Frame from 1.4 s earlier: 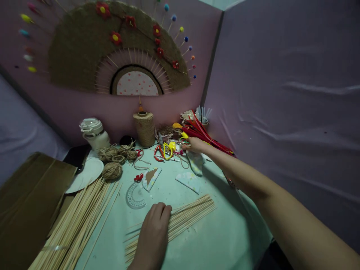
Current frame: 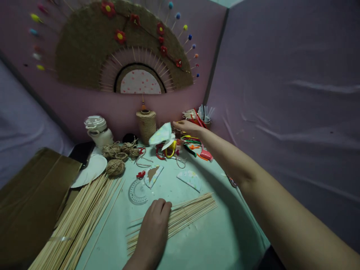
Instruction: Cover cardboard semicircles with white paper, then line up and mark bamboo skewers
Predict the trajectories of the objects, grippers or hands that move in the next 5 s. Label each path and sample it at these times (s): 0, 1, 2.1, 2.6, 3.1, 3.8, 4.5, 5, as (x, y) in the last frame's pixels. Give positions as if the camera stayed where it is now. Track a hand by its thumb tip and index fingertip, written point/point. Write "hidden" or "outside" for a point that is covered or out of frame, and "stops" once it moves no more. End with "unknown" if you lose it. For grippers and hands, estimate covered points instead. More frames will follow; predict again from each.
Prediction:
green and black handled cutters: hidden (194, 132) (171, 181) (169, 188) (182, 185) (164, 199) (162, 209) (184, 229)
single bamboo skewer: hidden hidden (141, 168) (145, 169) (137, 178) (141, 175) (126, 195) (138, 229)
left hand: (164, 212)/(171, 210) (162, 209)/(171, 206) (148, 199)/(156, 204) (152, 202)/(159, 193) (134, 195)/(141, 187) (140, 199)/(145, 200) (125, 202)/(134, 194) (157, 220)/(169, 203)

